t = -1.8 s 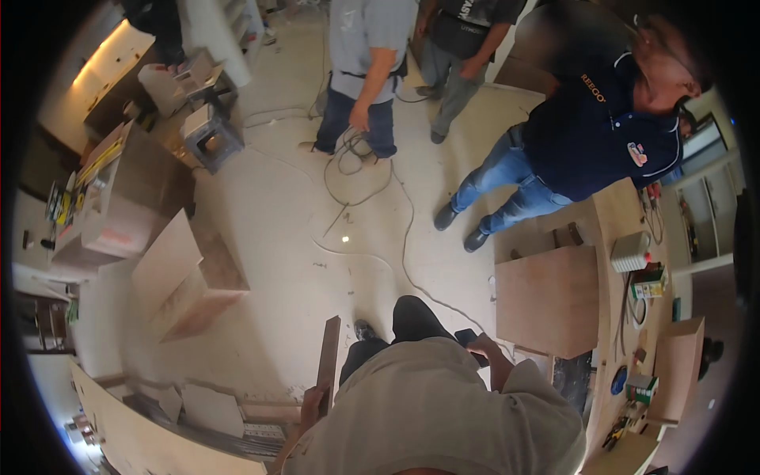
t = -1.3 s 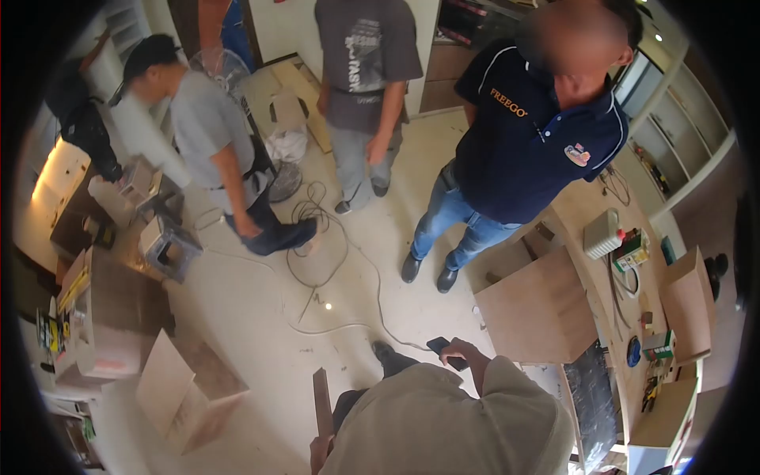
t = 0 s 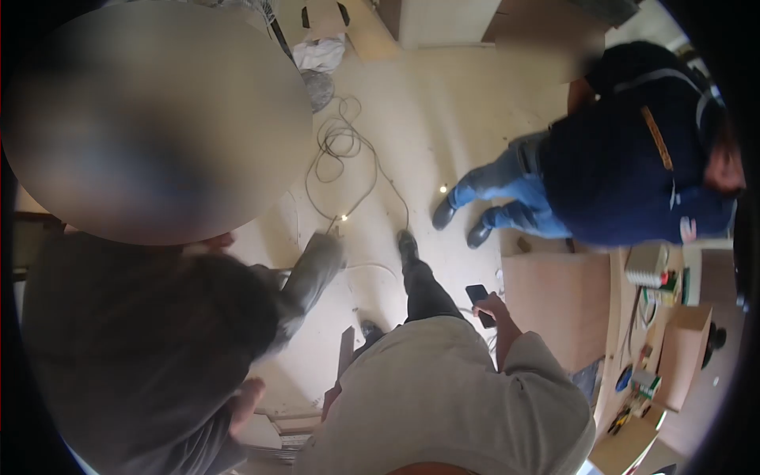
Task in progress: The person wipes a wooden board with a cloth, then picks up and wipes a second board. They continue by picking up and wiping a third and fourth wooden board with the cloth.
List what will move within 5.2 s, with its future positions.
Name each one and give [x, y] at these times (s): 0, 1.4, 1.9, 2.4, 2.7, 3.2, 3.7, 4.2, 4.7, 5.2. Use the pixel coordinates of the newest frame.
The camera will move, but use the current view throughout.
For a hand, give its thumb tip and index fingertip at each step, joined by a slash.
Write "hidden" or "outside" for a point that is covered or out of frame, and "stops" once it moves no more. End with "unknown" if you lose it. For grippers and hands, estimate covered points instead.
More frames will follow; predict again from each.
long brown wooden board: [344, 368] hidden [442, 34] [504, 13] [536, 27] [586, 52] [622, 76] [651, 114] [663, 140] [665, 151]
black smartphone: [481, 305] [509, 97] [532, 56] [581, 45] [606, 53] [648, 74] [675, 123] [724, 174] [733, 198] [731, 204]
left hand: [339, 377]/[336, 377] [349, 78]/[341, 82] [432, 30]/[425, 32] [503, 9]/[497, 9] [535, 23]/[528, 23] [586, 40]/[580, 39] [624, 74]/[618, 71] [651, 110]/[647, 108] [663, 132]/[660, 131] [667, 148]/[663, 149]
right hand: [476, 314]/[488, 303] [502, 96]/[518, 103] [528, 55]/[538, 63] [576, 40]/[585, 51] [603, 46]/[609, 59] [644, 71]/[651, 80] [672, 116]/[677, 129] [720, 170]/[727, 176] unknown

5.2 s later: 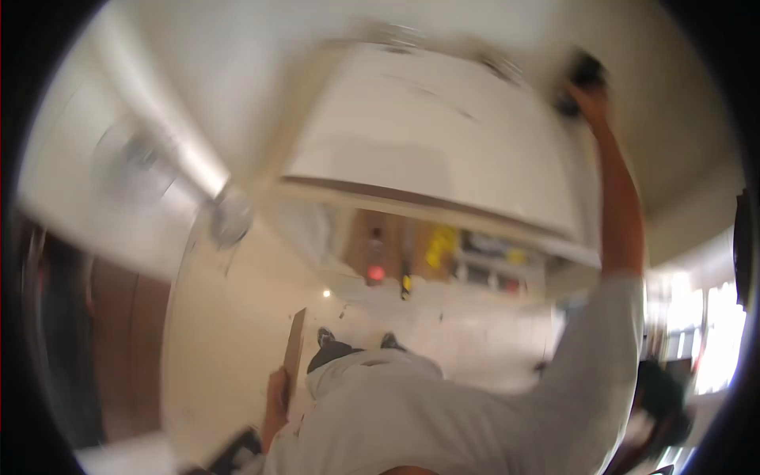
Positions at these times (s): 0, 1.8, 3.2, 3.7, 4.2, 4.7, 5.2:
long brown wooden board: [292, 362] hidden [176, 469] outside outside outside hidden

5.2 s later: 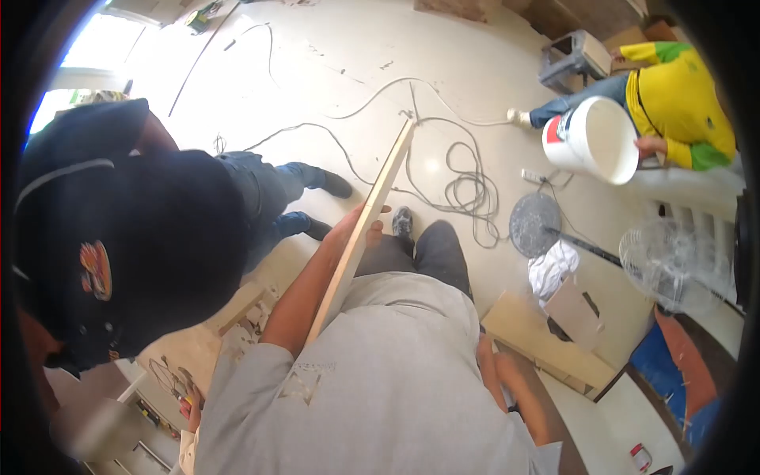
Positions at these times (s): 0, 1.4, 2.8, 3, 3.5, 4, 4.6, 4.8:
long brown wooden board: [366, 222] [242, 27] [94, 138] [92, 148] [94, 157] [114, 169] [146, 210] [147, 217]
left hand: [373, 204]/[389, 210] outside/[258, 3] [82, 161]/[84, 182] [77, 167]/[76, 183] [86, 172]/[93, 176] [121, 182]/[131, 181] [163, 237]/[175, 235] [162, 237]/[171, 239]
right hand: [470, 330]/[470, 334] outside [108, 99]/[111, 108] [107, 110]/[110, 120] [100, 133]/[98, 143] [109, 154]/[106, 174] [128, 187]/[128, 197] [132, 192]/[131, 202]

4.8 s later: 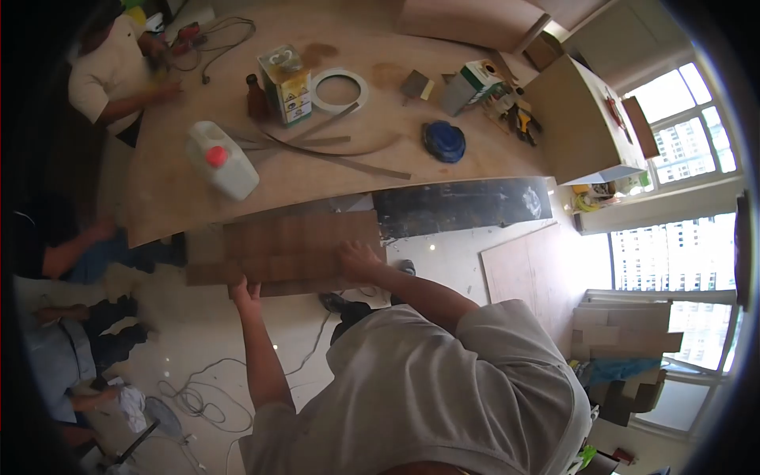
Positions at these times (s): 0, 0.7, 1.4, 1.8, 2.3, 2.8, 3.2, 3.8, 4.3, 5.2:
long brown wooden board: [287, 266] [274, 275] [279, 273] stops
left hand: [240, 272]/[238, 270] [285, 287]/[260, 276] [274, 279]/[241, 270] stops
right hand: [345, 270]/[341, 251] [350, 281]/[340, 254] [373, 269]/[388, 250] [379, 265]/[394, 261] [376, 268]/[390, 268] [379, 267]/[390, 266] [379, 267]/[391, 262] [380, 264]/[390, 254] stops

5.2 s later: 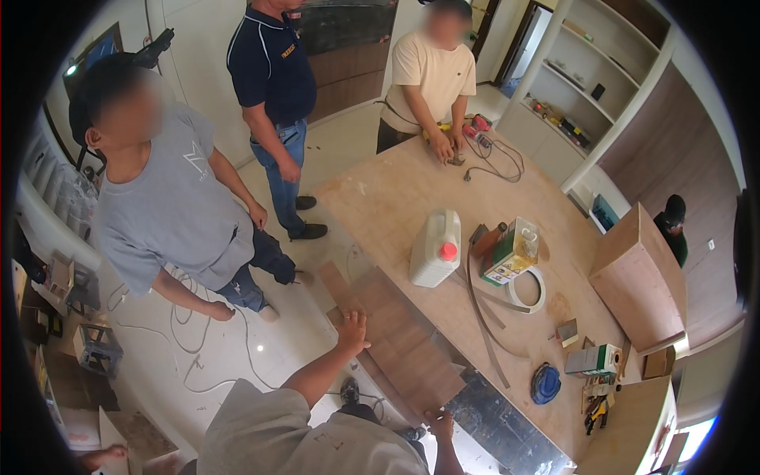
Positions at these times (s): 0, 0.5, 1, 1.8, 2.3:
long brown wooden board: [376, 346] [377, 346] [376, 350] [402, 382] [458, 433]
left hand: [369, 346]/[363, 311] [369, 345]/[363, 313] [371, 346]/[353, 317] [389, 334]/[375, 333] [428, 400]/[407, 387]
right hand: [426, 414]/[439, 414] [426, 414]/[439, 413] [429, 416]/[432, 419] [434, 425]/[436, 424] [505, 459]/[497, 455]

